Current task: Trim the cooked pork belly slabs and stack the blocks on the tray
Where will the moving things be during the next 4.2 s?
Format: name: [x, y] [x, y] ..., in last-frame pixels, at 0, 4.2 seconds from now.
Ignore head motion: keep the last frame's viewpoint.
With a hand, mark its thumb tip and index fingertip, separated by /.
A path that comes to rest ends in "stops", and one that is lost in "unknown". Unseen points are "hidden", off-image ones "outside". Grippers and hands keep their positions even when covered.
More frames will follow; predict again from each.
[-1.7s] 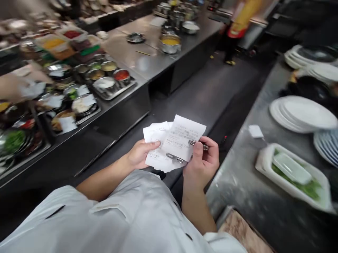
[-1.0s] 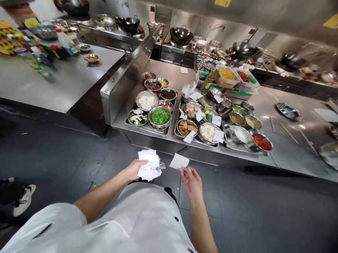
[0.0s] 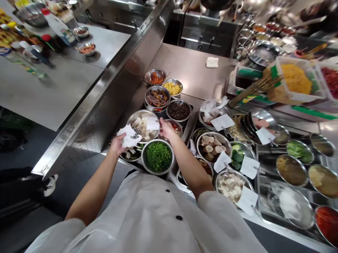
stack of clipped order slips: [129, 136] [149, 101]
left hand: [127, 133]/[128, 130] [149, 98]/[149, 96]
right hand: [158, 116]/[158, 121] [162, 112]/[162, 107]

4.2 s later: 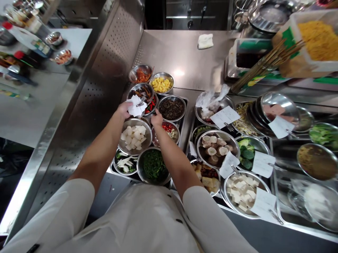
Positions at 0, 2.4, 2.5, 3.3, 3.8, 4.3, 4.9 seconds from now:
stack of clipped order slips: [137, 106] [130, 107] [124, 109] [126, 142] [122, 165] [111, 184] [106, 199]
white order slip with clip: hidden hidden hidden [134, 145] [139, 171] [178, 151] [125, 182]
left hand: [135, 103]/[136, 100] [130, 104]/[129, 103] [129, 107]/[128, 106] [117, 138]/[128, 131] [124, 164]/[128, 154] [110, 185]/[114, 179] [104, 200]/[108, 194]
right hand: [153, 116]/[153, 109] [161, 115]/[161, 115] [159, 115]/[159, 115] [139, 151]/[152, 126] [143, 176]/[145, 155] [181, 157]/[188, 155] [132, 183]/[135, 183]

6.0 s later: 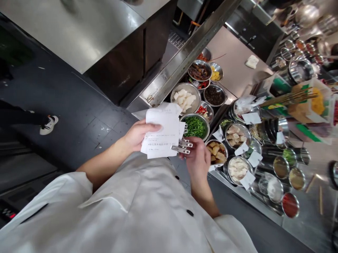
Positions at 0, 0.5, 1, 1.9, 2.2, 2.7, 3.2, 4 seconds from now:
stack of clipped order slips: [162, 129] [176, 120] [174, 117] [183, 113] [196, 109] [188, 111] [178, 116] [188, 129]
white order slip with clip: [162, 143] [188, 136] [203, 117] [217, 99] [221, 99] stops
white order slip with clip: hidden hidden hidden hidden [194, 117] [201, 117] [228, 116] [229, 135]
left hand: [160, 128]/[167, 124] [178, 122]/[179, 118] [176, 116]/[174, 114] [186, 112]/[181, 109] [197, 107]/[195, 104] [193, 111]/[188, 106] [180, 116]/[177, 111] [194, 127]/[194, 118]
right hand: [193, 140]/[185, 139] [204, 140]/[200, 141] unknown

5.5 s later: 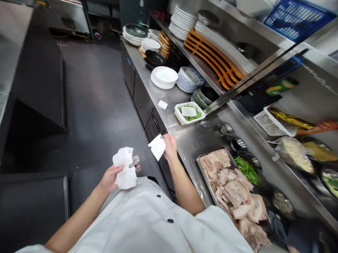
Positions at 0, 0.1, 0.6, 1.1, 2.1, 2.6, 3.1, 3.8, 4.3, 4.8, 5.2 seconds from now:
stack of clipped order slips: [125, 167] [130, 147] [155, 104] [162, 97] [137, 108] outside hidden hidden hidden hidden hidden
white order slip with clip: [157, 147] [156, 131] [166, 100] [173, 96] [172, 91] hidden hidden hidden hidden hidden hidden
left hand: [125, 165]/[132, 153] [130, 146]/[138, 139] [156, 103]/[158, 102] [163, 96]/[165, 97] [140, 108]/[137, 104] outside unknown
right hand: [165, 134]/[164, 137] [163, 123]/[162, 127] [168, 101]/[168, 105] [174, 99]/[176, 99] [204, 97]/[204, 99] outside/[23, 241] unknown

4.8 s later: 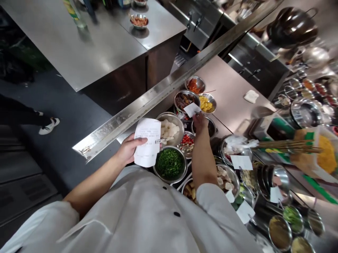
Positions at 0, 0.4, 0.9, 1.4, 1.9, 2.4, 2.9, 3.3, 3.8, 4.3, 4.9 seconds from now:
stack of clipped order slips: [147, 142] [159, 145] [147, 147] [149, 148] [166, 157] [157, 152] [150, 149] [152, 148] [157, 150] [171, 152] [159, 162]
white order slip with clip: hidden [160, 140] [194, 137] [182, 159] [183, 161] [184, 164] stops
white order slip with clip: hidden hidden hidden hidden [162, 166] [182, 153] [194, 144] [217, 132] [198, 147] [199, 150] [199, 150]
white order slip with clip: hidden hidden hidden hidden hidden hidden hidden hidden hidden [176, 148] [165, 156]
left hand: [147, 141]/[155, 130] [158, 141]/[164, 138] [151, 146]/[155, 136] [153, 147]/[156, 138] [165, 154]/[176, 148] [159, 154]/[164, 146] [153, 149]/[158, 140] [155, 148]/[159, 141] [160, 149]/[164, 141] [169, 147]/[178, 144] [157, 171]/[165, 159]
right hand: [200, 110]/[198, 110] [178, 153]/[176, 149] [202, 143]/[203, 148] [190, 160]/[191, 160] [187, 169]/[183, 160] [193, 157]/[192, 153] [203, 145]/[203, 145] [221, 138]/[222, 142] [201, 145]/[208, 148] [202, 143]/[207, 143] [172, 164]/[174, 160]

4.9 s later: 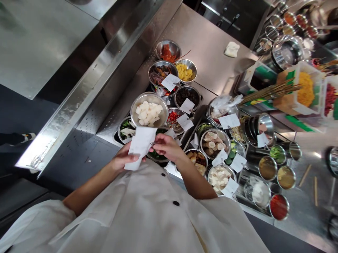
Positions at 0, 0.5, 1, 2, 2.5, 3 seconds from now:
stack of clipped order slips: [139, 148] [135, 144] [133, 144] [145, 133] [167, 107] [162, 109]
white order slip with clip: [144, 140] [176, 114] [174, 111] [172, 116] hidden hidden
left hand: [138, 158]/[147, 142] [135, 142]/[144, 133] [131, 140]/[137, 130] [136, 131]/[144, 131] [131, 118]/[129, 113] [131, 121]/[129, 112]
right hand: [155, 145]/[158, 140] [183, 116]/[182, 111] [171, 107]/[173, 105] [161, 133]/[158, 131] [174, 107]/[180, 110] [182, 112]/[183, 113]

